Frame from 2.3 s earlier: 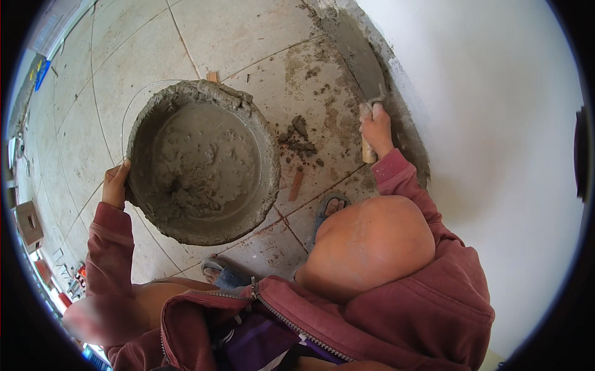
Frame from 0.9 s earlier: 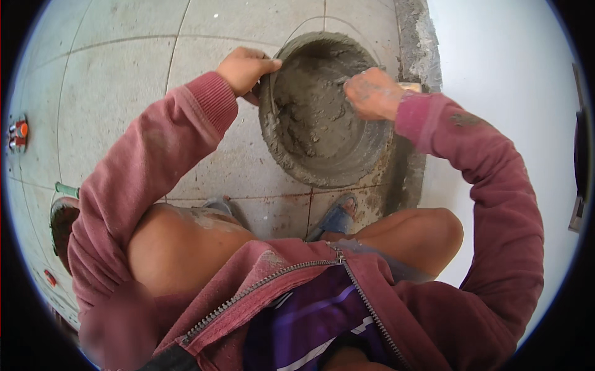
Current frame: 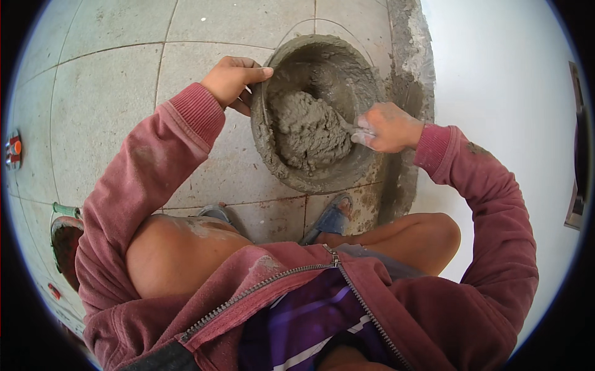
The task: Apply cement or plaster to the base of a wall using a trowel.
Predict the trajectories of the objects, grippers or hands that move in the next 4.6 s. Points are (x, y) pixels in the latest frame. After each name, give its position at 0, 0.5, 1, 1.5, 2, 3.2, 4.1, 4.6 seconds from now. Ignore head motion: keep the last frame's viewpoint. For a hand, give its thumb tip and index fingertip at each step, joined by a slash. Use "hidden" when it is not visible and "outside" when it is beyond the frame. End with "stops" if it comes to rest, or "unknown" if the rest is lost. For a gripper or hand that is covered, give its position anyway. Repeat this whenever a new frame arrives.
cement-coated bucket with wire handle: (318, 114) (320, 116) (320, 116) (324, 115) (317, 113) (278, 122) (265, 27) (277, 11)
trowel with wooden handle: (346, 128) (378, 131) (360, 145) (384, 133) (359, 142) (378, 134) outside (361, 48)
left hand: (271, 70)/(267, 82) (270, 71)/(266, 83) (267, 77)/(265, 88) (270, 79)/(268, 90) (247, 85)/(247, 98) (213, 81)/(221, 102) outside outside
right hand: (361, 138)/(367, 131) (405, 162)/(407, 146) (375, 155)/(383, 149) (407, 143)/(405, 140) (376, 146)/(378, 147) (377, 149)/(373, 142) (368, 10)/(368, 12) (362, 56)/(361, 57)

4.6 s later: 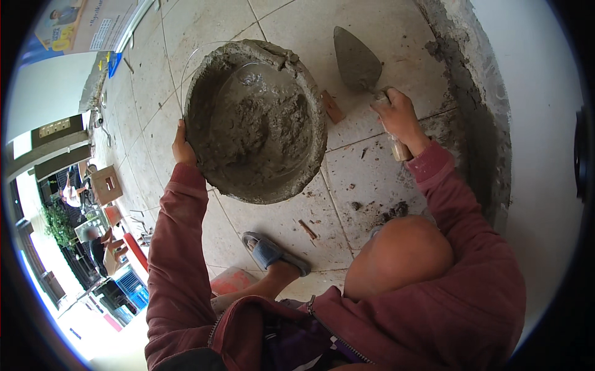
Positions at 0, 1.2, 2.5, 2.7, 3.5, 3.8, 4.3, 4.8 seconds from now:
cement-coated bucket with wire handle: (256, 122) (259, 111) (226, 141) (218, 151) (224, 130) (223, 135) (224, 126) (226, 125)
trowel with wooden handle: (372, 87) (315, 159) (280, 110) (277, 155) (420, 133) (445, 205) (447, 124) (464, 124)
left hand: (179, 120)/(197, 116) (193, 118)/(208, 115) (161, 128)/(177, 120) (158, 132)/(175, 125) (165, 139)/(182, 131) (162, 136)/(179, 131) (169, 127)/(166, 118) (169, 128)/(163, 117)
right hand: (375, 103)/(380, 99) (319, 180)/(345, 161) (307, 116)/(298, 96) (283, 162)/(296, 150) (432, 150)/(432, 153) (457, 213)/(453, 214) (434, 149)/(445, 148) (452, 139)/(460, 138)

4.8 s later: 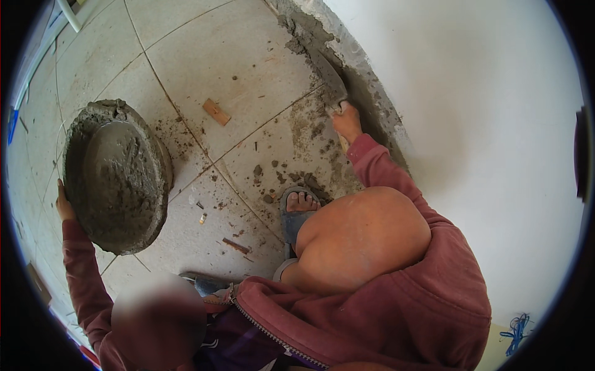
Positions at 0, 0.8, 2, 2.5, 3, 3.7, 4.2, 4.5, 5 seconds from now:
trowel with wooden handle: (335, 96) (351, 106) (335, 103) (342, 89) (325, 96) (320, 104) (325, 97) (317, 109) (330, 111)
right hand: (329, 111)/(336, 109) (343, 125)/(351, 129) (331, 119)/(340, 118) (333, 104)/(336, 107) (318, 116)/(328, 115) (315, 130)/(324, 128) (320, 116)/(327, 113) (316, 133)/(323, 129) (327, 129)/(333, 128)

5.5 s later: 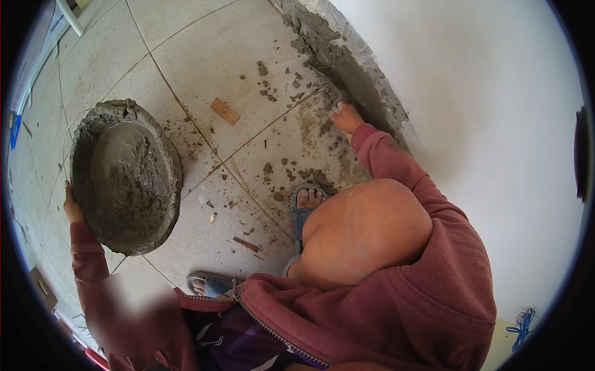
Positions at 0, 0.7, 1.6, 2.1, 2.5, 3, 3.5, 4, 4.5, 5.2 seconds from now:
cement-coated bucket with wire handle: (126, 177) (128, 177) (127, 176) (126, 176) (125, 176) (122, 178) (123, 176) (114, 180) (113, 175) (116, 174)
trowel with wooden handle: (334, 96) (344, 89) (338, 101) (365, 112) (351, 133) (350, 113) (355, 117) (365, 140) (353, 113) (361, 117)
right hand: (331, 114)/(338, 111) (338, 102)/(343, 107) (335, 118)/(344, 114) (357, 126)/(364, 126) (348, 148)/(356, 143) (347, 129)/(354, 129) (349, 134)/(358, 132) (366, 155)/(373, 155) (351, 132)/(358, 128) (352, 134)/(360, 135)

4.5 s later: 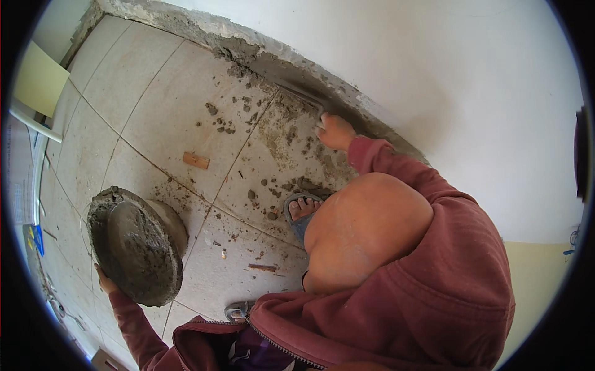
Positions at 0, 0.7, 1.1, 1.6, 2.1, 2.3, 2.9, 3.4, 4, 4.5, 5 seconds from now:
cement-coated bucket with wire handle: (137, 246) (139, 245) (142, 246) (141, 247) (143, 247) (144, 246) (143, 247) (147, 247) stops
trowel with wooden handle: (312, 109) (322, 109) (311, 99) (299, 100) (338, 122) (328, 109) (277, 100) (271, 107) (256, 117) (269, 98) (269, 80)
left hand: (104, 268)/(91, 261) (106, 270)/(94, 262) (106, 270)/(96, 263) (106, 271)/(95, 264) (106, 272)/(95, 264) (106, 272)/(96, 265) (106, 272)/(94, 265) (104, 270)/(104, 263) stops
right hand: (318, 128)/(324, 120) (321, 129)/(329, 126) (310, 122)/(320, 121) (301, 120)/(310, 117) (338, 139)/(347, 136) (328, 129)/(339, 127) (281, 115)/(288, 115) (277, 126)/(286, 123) (262, 136)/(273, 136) (270, 117)/(277, 114) (272, 95)/(277, 96)

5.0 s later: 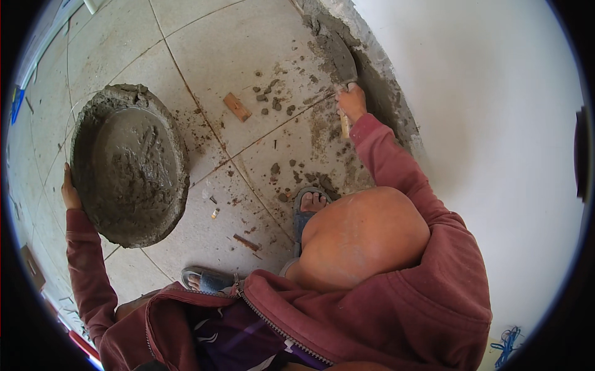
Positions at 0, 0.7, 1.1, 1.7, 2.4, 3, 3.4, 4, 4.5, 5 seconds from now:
trowel with wooden handle: (342, 75) (351, 63) (362, 79) (361, 73) (357, 85) (340, 91) (333, 89) (342, 73) (350, 93) (373, 105)
right hand: (337, 89)/(339, 92) (344, 75)/(349, 80) (355, 87)/(358, 96) (354, 83)/(357, 92) (354, 97)/(357, 102) (336, 104)/(343, 108) (330, 109)/(334, 113) (339, 83)/(340, 91) (344, 104)/(348, 111) (368, 114)/(372, 122)

